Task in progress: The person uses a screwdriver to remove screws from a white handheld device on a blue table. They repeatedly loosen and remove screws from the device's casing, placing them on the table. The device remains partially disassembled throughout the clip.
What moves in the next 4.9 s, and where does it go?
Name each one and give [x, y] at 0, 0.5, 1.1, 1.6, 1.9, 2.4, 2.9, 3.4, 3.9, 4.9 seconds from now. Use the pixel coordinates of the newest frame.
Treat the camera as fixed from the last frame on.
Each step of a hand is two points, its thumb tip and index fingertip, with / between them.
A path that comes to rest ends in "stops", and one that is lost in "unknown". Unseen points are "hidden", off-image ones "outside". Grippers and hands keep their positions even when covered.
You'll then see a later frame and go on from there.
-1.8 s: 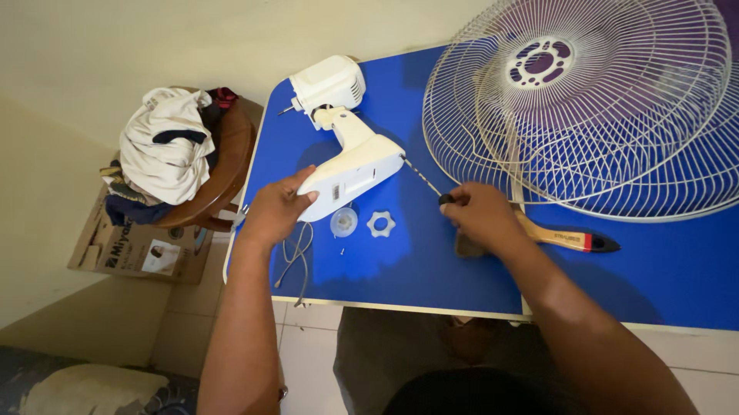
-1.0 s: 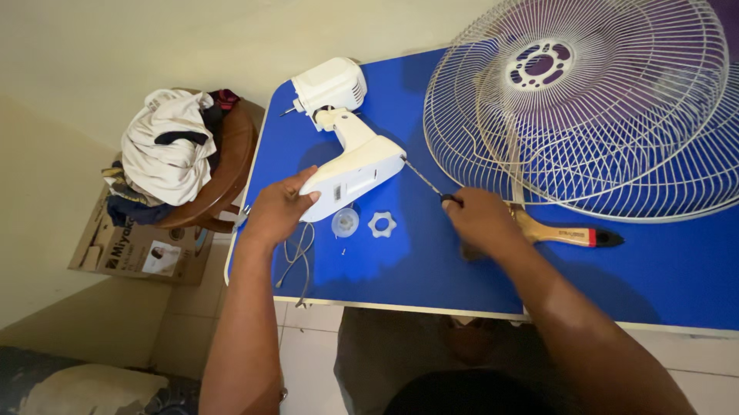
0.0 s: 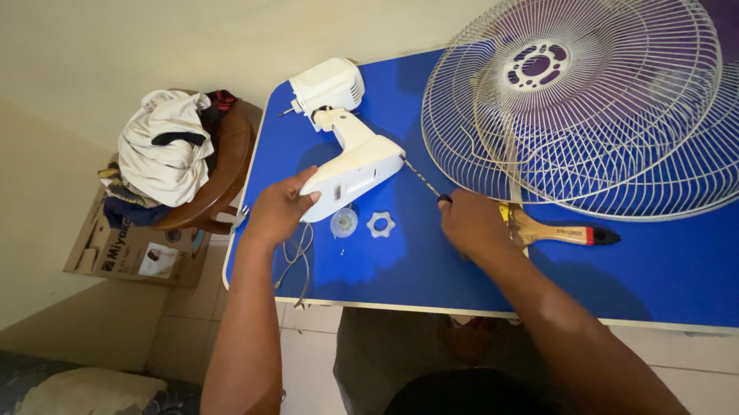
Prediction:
right hand: [441, 204]/[453, 215] [441, 204]/[451, 202] [432, 216]/[452, 197] [434, 224]/[452, 202] [437, 204]/[445, 207] [442, 208]/[451, 197] [443, 215]/[456, 193] [438, 219]/[456, 198] [436, 218]/[453, 197] [439, 203]/[452, 198]

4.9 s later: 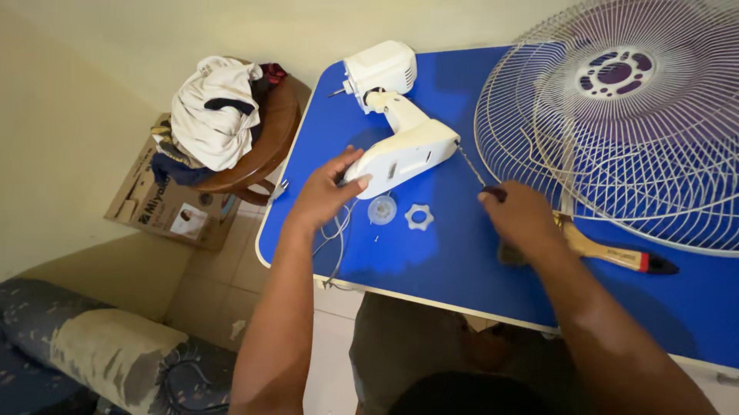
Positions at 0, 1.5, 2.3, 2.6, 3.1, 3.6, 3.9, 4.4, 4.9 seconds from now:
screwdriver with black and red handle: [486, 188] [490, 183] [484, 183] [475, 205] [455, 203] [465, 209] stops
left hand: [366, 180]/[361, 151] [361, 179]/[359, 151] [364, 180]/[363, 153] [364, 179]/[360, 151] [361, 179]/[357, 153] [360, 177]/[354, 155] [360, 181]/[354, 162] stops
right hand: [483, 197]/[497, 195] [486, 193]/[501, 187] [481, 189]/[489, 201] [479, 216]/[487, 211] [458, 220]/[462, 212] [382, 254]/[381, 246] [383, 252]/[384, 250] [387, 244]/[383, 239] [385, 213]/[388, 204]

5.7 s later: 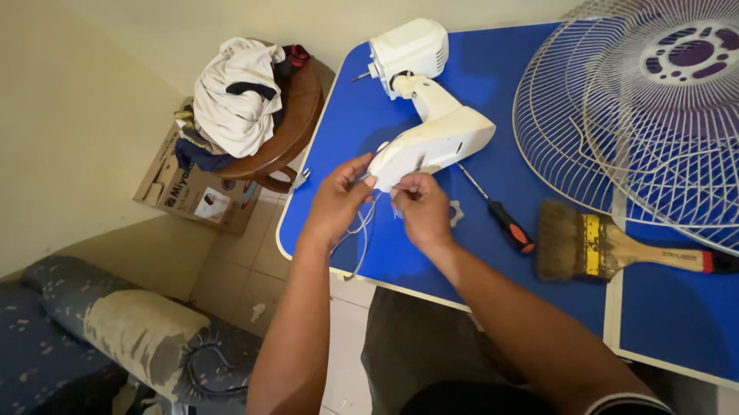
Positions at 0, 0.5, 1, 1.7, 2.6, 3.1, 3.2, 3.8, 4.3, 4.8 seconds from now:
screwdriver with black and red handle: [493, 206] [493, 206] [493, 206] [493, 206] [471, 180] [485, 194] [486, 197] [489, 206] [462, 229] [456, 228]
right hand: [393, 192]/[400, 184] [392, 192]/[396, 187] [391, 189]/[395, 187] [388, 191]/[390, 190] [463, 206]/[479, 192] [499, 213]/[500, 208] [499, 212]/[501, 208] [489, 225]/[495, 210] [466, 239]/[458, 227] [462, 239]/[455, 227]

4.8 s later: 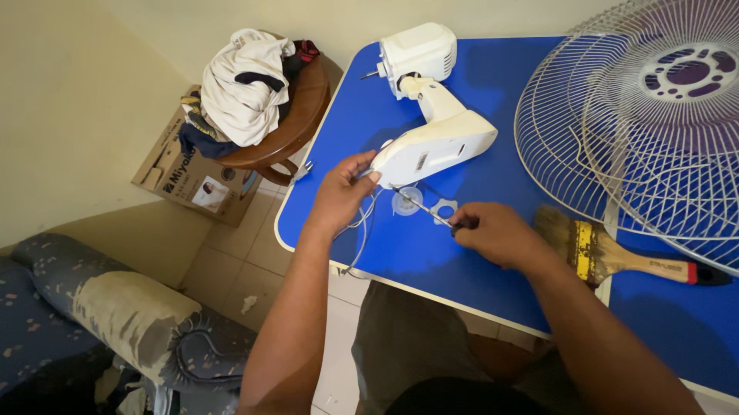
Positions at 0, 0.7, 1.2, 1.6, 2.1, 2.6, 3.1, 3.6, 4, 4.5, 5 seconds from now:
screwdriver with black and red handle: [455, 228] [448, 235] [444, 241] [445, 236] [444, 234] [444, 236] [440, 237] [438, 237] stops
right hand: [462, 237]/[455, 226] [452, 240]/[444, 229] [450, 240]/[441, 237] [442, 243]/[438, 236] [439, 246]/[439, 235] [438, 247]/[439, 235] [437, 246]/[435, 234] [442, 226]/[431, 228] [439, 238]/[434, 241] [433, 237]/[432, 242] [432, 238]/[428, 243]

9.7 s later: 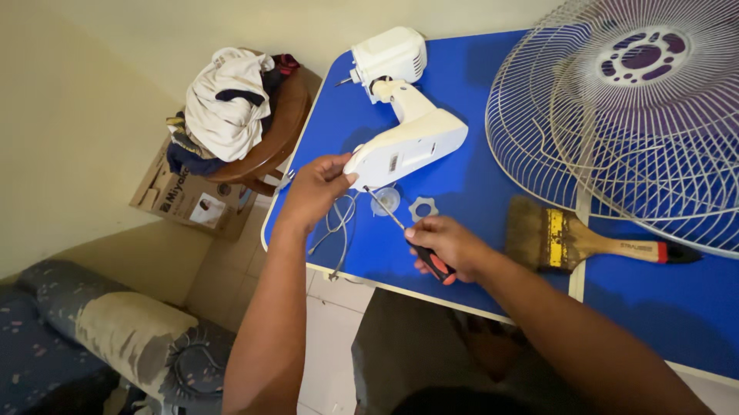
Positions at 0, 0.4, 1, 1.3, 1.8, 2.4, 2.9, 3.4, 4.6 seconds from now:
screwdriver with black and red handle: [411, 236] [409, 236] [412, 234] [408, 235] [410, 236] [409, 233] [412, 235] [420, 234] [474, 206]
right hand: [409, 231]/[411, 241] [407, 234]/[407, 240] [407, 238]/[406, 237] [404, 241]/[403, 242] [406, 230]/[404, 239] [408, 226]/[402, 234] [405, 235]/[407, 237] [415, 234]/[415, 237] [419, 214]/[424, 214]

